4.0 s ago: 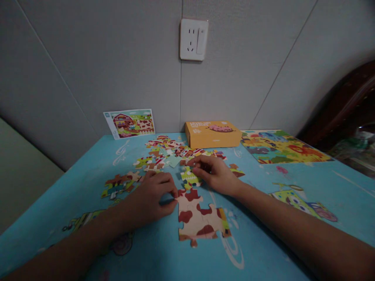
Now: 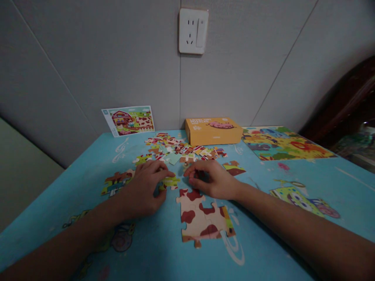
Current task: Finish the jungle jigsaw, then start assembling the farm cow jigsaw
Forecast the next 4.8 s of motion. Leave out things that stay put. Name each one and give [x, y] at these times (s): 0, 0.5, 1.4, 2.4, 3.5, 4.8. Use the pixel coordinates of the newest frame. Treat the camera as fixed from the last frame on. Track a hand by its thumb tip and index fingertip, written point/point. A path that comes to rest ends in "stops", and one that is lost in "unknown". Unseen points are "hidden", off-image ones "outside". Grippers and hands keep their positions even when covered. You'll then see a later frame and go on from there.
yellow-green puzzle piece: [170, 182] [167, 179] [166, 175] [167, 175] hidden [162, 162]
cow-pattern puzzle section: [202, 218] [202, 218] [202, 218] [202, 218] [202, 218] [201, 226]
left hand: [162, 188]/[174, 177] [161, 185]/[170, 174] [159, 175]/[169, 170] [169, 180]/[173, 174] [171, 194]/[179, 179] [184, 226]/[199, 204]
right hand: [191, 181]/[186, 179] [205, 159]/[201, 158] [191, 171]/[188, 162] [190, 175]/[184, 158] [189, 174]/[183, 158] [197, 157]/[196, 154]

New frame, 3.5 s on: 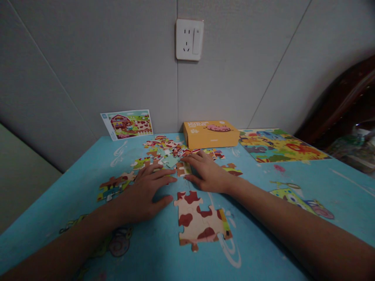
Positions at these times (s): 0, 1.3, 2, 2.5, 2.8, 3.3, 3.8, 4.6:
cow-pattern puzzle section: [199, 222] [199, 229] [191, 208] [182, 191] [177, 190] [181, 190] [178, 189] [181, 192]
white fence corner puzzle piece: [183, 168] [187, 161] [187, 162] [190, 167] [195, 190] [195, 210] [195, 219] [196, 215]
left hand: [168, 197]/[177, 182] [181, 229]/[196, 207] [172, 227]/[198, 222] [163, 206]/[184, 195] [161, 205]/[183, 195] [163, 202]/[186, 199] [163, 202]/[189, 201] [157, 207]/[191, 209]
right hand: [187, 177]/[180, 161] [194, 160]/[193, 157] [194, 159]/[193, 157] [194, 164]/[192, 159] [195, 182]/[196, 179] [195, 202]/[194, 196] [190, 209]/[187, 205] [198, 202]/[199, 198]

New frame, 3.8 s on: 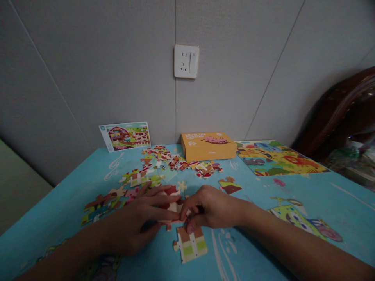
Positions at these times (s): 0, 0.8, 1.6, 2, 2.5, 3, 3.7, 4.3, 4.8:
cow-pattern puzzle section: [175, 207] [177, 210] [180, 209] [177, 210] [180, 214] [184, 221] [182, 220] [183, 220] [187, 220]
white fence corner puzzle piece: [192, 244] [193, 238] [194, 238] [194, 239] [202, 246] [208, 256] stops
left hand: [158, 222]/[185, 222] [151, 228]/[188, 232] [151, 226]/[188, 222] [159, 224]/[181, 210] [165, 231]/[180, 203] [165, 243]/[179, 216] [168, 246]/[180, 217] [167, 241]/[179, 218] [168, 242]/[180, 220]
right hand: [187, 231]/[183, 227] [196, 222]/[196, 218] [191, 221]/[183, 203] [190, 223]/[183, 201] [201, 229]/[187, 207] [208, 237]/[190, 212] [191, 225]/[192, 212] [190, 217]/[195, 212] [218, 164]/[224, 167]

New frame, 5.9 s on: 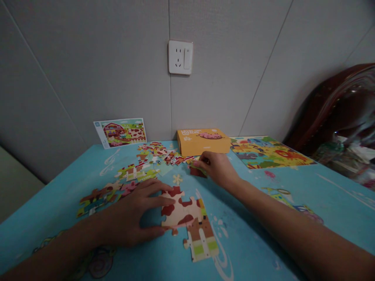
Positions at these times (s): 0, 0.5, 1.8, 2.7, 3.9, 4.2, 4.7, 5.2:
brown and green edge puzzle piece: [198, 171] [171, 183] [167, 182] [165, 183] [171, 216] [165, 203] [156, 209] [158, 217]
left hand: [163, 230]/[175, 209] [165, 215]/[174, 198] [156, 181]/[164, 176] [156, 181]/[166, 174] [164, 209]/[180, 201] [155, 190]/[169, 189] [152, 191]/[155, 198] [155, 203]/[149, 207]
right hand: [195, 162]/[201, 166] [171, 190]/[178, 191] [176, 188]/[177, 194] [177, 191]/[178, 200] [181, 205]/[198, 213] [180, 197]/[195, 207] [180, 199]/[178, 197] [178, 199]/[179, 198]

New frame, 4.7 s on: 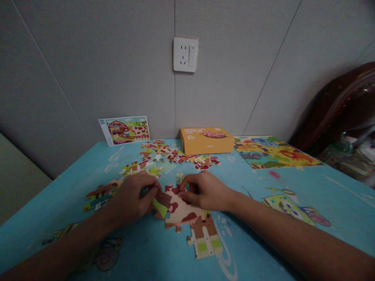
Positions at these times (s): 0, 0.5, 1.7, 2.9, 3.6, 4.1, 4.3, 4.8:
cow-pattern puzzle section: [183, 210] [183, 210] [182, 203] [185, 201] stops
brown and green edge puzzle piece: [161, 205] [163, 214] [166, 217] [178, 178] [179, 180] [177, 203] [175, 193] [173, 192]
left hand: [156, 188]/[159, 195] [159, 200]/[153, 204] [166, 231]/[166, 211] [169, 209]/[167, 171] [170, 215]/[168, 173] [169, 200]/[176, 181] [167, 191]/[172, 179] [171, 202]/[170, 181]
right hand: [184, 197]/[181, 195] [181, 197]/[182, 196] [180, 223]/[174, 194] [189, 172]/[191, 177] [189, 173]/[187, 173] [180, 185]/[174, 178] [180, 191]/[175, 171] [183, 180]/[177, 171]

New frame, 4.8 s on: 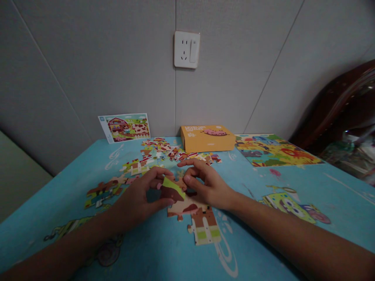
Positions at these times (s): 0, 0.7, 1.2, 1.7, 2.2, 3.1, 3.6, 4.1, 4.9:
brown and green edge puzzle piece: [173, 190] [177, 214] [178, 232] [180, 230] [181, 232] [180, 229] [177, 220] [174, 190] [185, 163]
left hand: [172, 199]/[170, 179] [174, 230]/[171, 203] [164, 253]/[181, 219] [173, 258]/[174, 216] [172, 260]/[185, 223] [167, 253]/[176, 215] [173, 207]/[169, 207] [168, 182]/[165, 180] [154, 176]/[135, 191]
right hand: [184, 178]/[178, 168] [186, 174]/[180, 169] [185, 176]/[179, 174] [184, 178]/[179, 179] [184, 179]/[179, 181] [185, 188]/[179, 187] [181, 183]/[188, 194] [182, 185]/[193, 194] [192, 162]/[200, 175]

